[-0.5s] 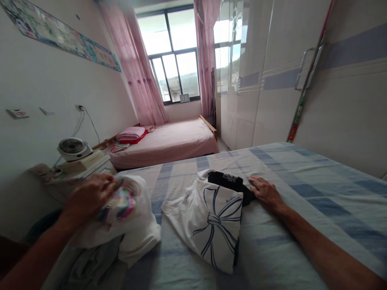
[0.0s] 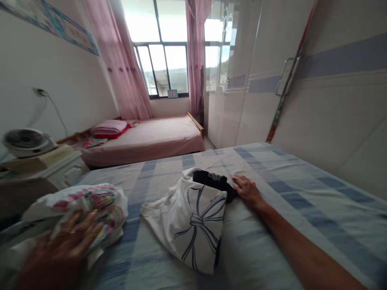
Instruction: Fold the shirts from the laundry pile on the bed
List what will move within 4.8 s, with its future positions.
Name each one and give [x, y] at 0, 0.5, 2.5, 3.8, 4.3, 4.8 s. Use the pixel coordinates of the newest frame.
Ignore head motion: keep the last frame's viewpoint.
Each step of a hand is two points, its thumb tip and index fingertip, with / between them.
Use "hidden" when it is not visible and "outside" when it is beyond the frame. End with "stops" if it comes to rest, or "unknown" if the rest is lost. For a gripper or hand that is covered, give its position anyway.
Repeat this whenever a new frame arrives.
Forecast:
white T-shirt with colorful print: [110, 204] [128, 188] stops
white T-shirt with blue bow: [190, 221] [190, 221] hidden outside stops
black polo shirt with white collar: [215, 180] [215, 180] [215, 180] hidden hidden [97, 231]
right hand: [237, 184]/[232, 180] [236, 184]/[232, 180] [236, 184]/[232, 179] [237, 184]/[233, 179] [236, 184]/[233, 179] [217, 192]/[208, 168]

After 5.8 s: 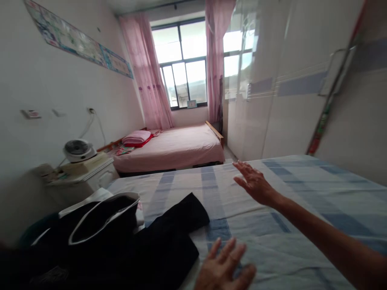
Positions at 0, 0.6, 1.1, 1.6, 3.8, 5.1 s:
black polo shirt with white collar: [112, 250] [112, 250] [112, 250] [112, 250] [220, 192] [235, 223]
left hand: [251, 288]/[254, 269] [185, 211]/[188, 199] [191, 206]/[188, 196] [175, 239]/[171, 213] unknown
right hand: [234, 176]/[233, 163] outside unknown

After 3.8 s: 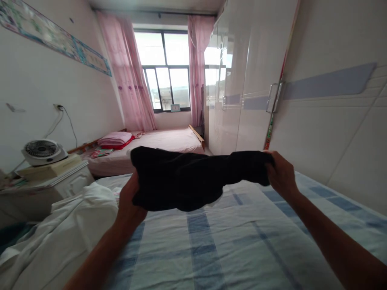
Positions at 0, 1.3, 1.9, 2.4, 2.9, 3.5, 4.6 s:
black polo shirt with white collar: [197, 177] [206, 198] [207, 213] [210, 218] [202, 184] [210, 203] [206, 206]
right hand: [265, 163]/[260, 156] [265, 158]/[261, 155] [274, 190]/[269, 185] [230, 179]/[228, 177] [235, 142]/[234, 141] [271, 196]/[264, 194] [262, 179]/[260, 170]

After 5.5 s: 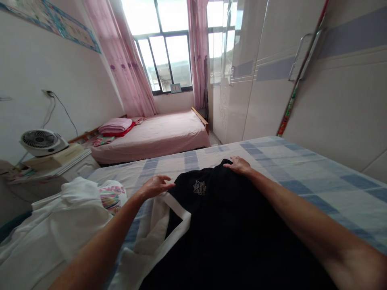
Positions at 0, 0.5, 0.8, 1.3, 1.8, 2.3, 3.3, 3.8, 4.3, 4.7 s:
black polo shirt with white collar: [224, 238] [225, 220] [213, 194] [212, 194] [210, 192] [231, 203] [235, 211] [243, 210] [239, 216] [230, 212]
left hand: [174, 184]/[171, 187] [146, 158]/[149, 160] [152, 137]/[151, 136] [145, 218]/[157, 195] [155, 182]/[161, 175] [135, 223]/[147, 219] [169, 211]/[172, 198] [169, 211]/[172, 198] [143, 196]/[147, 195] [177, 180]/[173, 182]
right hand: [225, 163]/[228, 161] [294, 121]/[293, 117] [254, 117]/[259, 113] [270, 201]/[274, 193] [266, 206]/[256, 198] [331, 218]/[323, 215] [287, 178]/[289, 180] [302, 172]/[302, 173] [331, 214]/[323, 210] [250, 169]/[251, 168]

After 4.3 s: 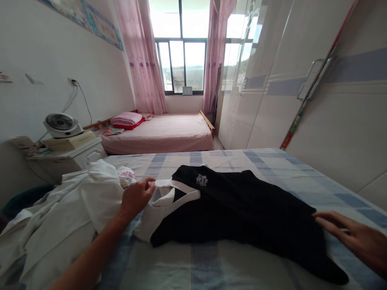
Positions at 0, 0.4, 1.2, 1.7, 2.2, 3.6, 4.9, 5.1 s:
black polo shirt with white collar: [236, 211] [227, 210] [214, 179] [214, 179] [207, 199] [224, 210] [204, 215] [208, 213]
left hand: [154, 183]/[156, 183] [182, 175]/[178, 176] [178, 159]/[180, 154] [170, 198]/[181, 195] [156, 192]/[164, 192] [185, 182]/[190, 168] [147, 233]/[156, 215] [146, 221]/[150, 216]
right hand: [318, 221]/[311, 218] [250, 174]/[251, 174] [242, 151]/[242, 145] [231, 209]/[222, 201] [255, 195]/[248, 194] [199, 188]/[193, 185] [278, 192]/[279, 184] [253, 186]/[254, 182]

